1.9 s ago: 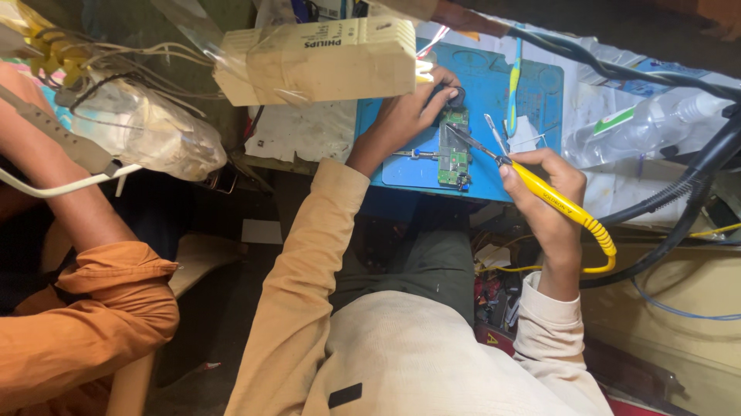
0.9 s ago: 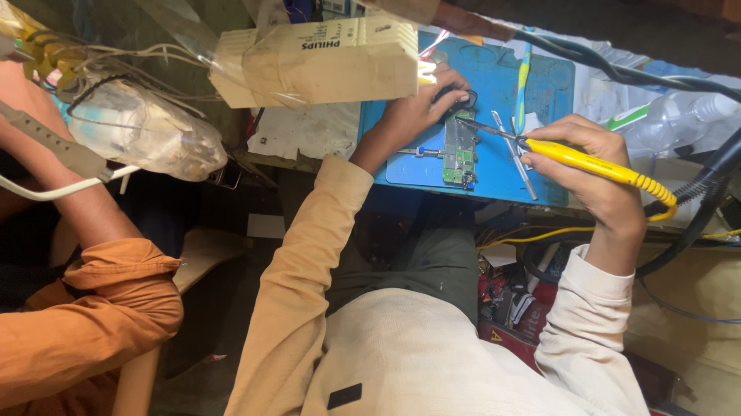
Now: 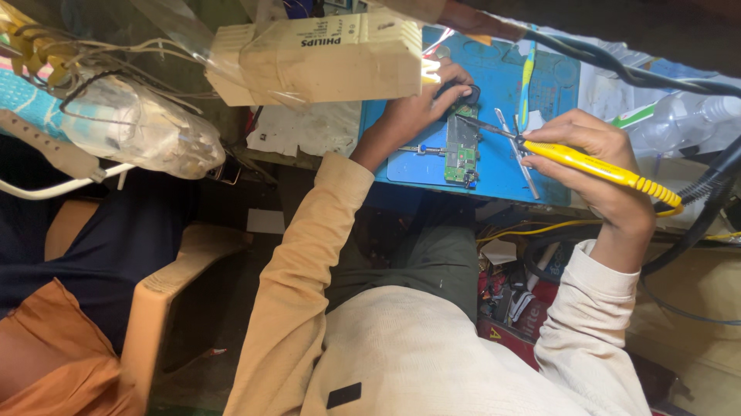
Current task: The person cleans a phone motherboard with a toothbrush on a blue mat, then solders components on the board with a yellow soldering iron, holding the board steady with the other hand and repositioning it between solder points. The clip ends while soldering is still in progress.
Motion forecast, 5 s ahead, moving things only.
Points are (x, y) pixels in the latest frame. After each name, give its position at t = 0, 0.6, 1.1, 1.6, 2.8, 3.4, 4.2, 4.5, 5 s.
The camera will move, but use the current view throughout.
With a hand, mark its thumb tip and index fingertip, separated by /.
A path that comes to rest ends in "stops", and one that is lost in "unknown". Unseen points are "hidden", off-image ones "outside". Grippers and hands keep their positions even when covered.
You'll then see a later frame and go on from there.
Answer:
yellow soldering iron: (559, 155) (566, 139) (548, 148) (592, 167) (579, 191) (605, 209) (555, 171) (555, 163) (570, 133)
left hand: (469, 91)/(465, 83) (467, 88)/(463, 83) (452, 56)/(447, 48) (446, 55)/(438, 48) (345, 90)/(340, 66) (460, 109)/(459, 104) (441, 117)/(436, 112) stops
right hand: (530, 165)/(529, 142) (532, 142)/(533, 129) (515, 149)/(518, 140) (555, 159)/(562, 145) (555, 173)/(564, 159) (587, 191)/(597, 177) (519, 159)/(525, 147) (520, 155)/(524, 143) (545, 148)/(539, 124)

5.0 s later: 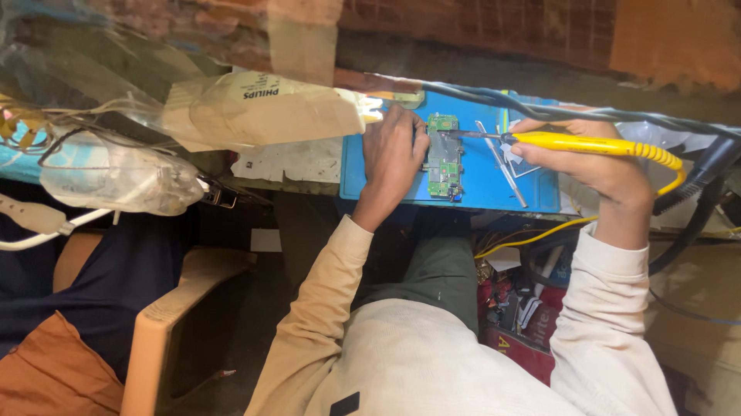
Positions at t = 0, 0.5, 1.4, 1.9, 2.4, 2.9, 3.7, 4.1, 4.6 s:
yellow soldering iron: (550, 141) (549, 131) (600, 195) (581, 228) (589, 237) (575, 239) (576, 291) (565, 261) (566, 208)
left hand: (424, 131)/(419, 128) (425, 132)/(417, 129) (299, 124)/(297, 103) (323, 118)/(320, 103) (280, 92)/(277, 64) (304, 141)/(306, 119) (373, 168)/(368, 146) (400, 163)/(394, 154) (397, 171)/(391, 165)
right hand: (527, 157)/(519, 133) (536, 146)/(528, 127) (571, 184)/(578, 168) (555, 216)/(565, 198) (563, 225)/(574, 206) (550, 228)/(562, 207) (558, 265)/(575, 257) (540, 244)/(564, 231) (573, 190)/(556, 186)

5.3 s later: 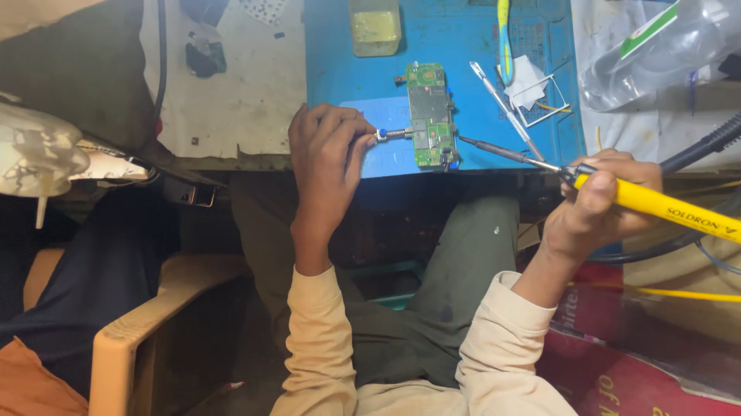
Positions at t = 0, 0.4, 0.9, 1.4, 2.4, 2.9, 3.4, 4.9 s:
yellow soldering iron: (619, 193) (602, 188) (599, 187) (579, 193) (559, 191) (568, 190) (669, 195) (596, 278)
left hand: (371, 137)/(368, 133) (391, 157)/(376, 123) (394, 146)/(395, 132) (394, 144)/(388, 124) (382, 147)/(381, 127) (382, 148)/(381, 129) (400, 212)/(391, 220) (445, 183)/(450, 179)
right hand: (606, 178)/(601, 173) (575, 176)/(574, 172) (566, 175)/(572, 170) (538, 177)/(547, 169) (521, 177)/(535, 170) (533, 177)/(545, 169) (641, 192)/(673, 177) (579, 287)/(592, 246)

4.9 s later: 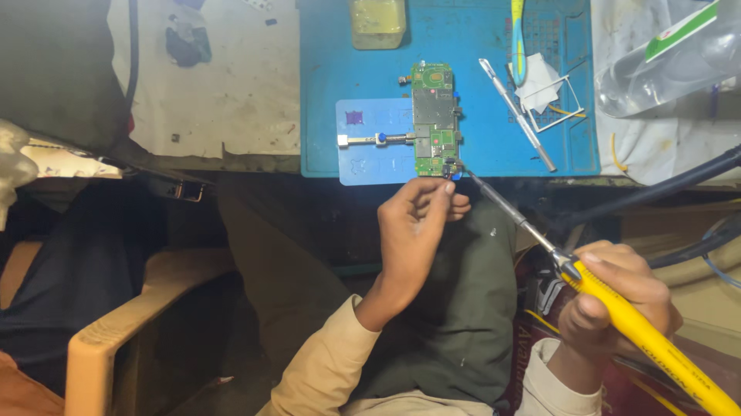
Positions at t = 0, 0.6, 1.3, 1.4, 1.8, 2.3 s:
yellow soldering iron: (607, 300) (591, 277) (599, 274) (592, 272) (606, 281) (610, 277)
right hand: (588, 311)/(602, 264) (565, 278)/(579, 239) (565, 252)/(576, 235) (562, 252)/(574, 236) (581, 266)/(586, 245) (591, 263)/(594, 243)

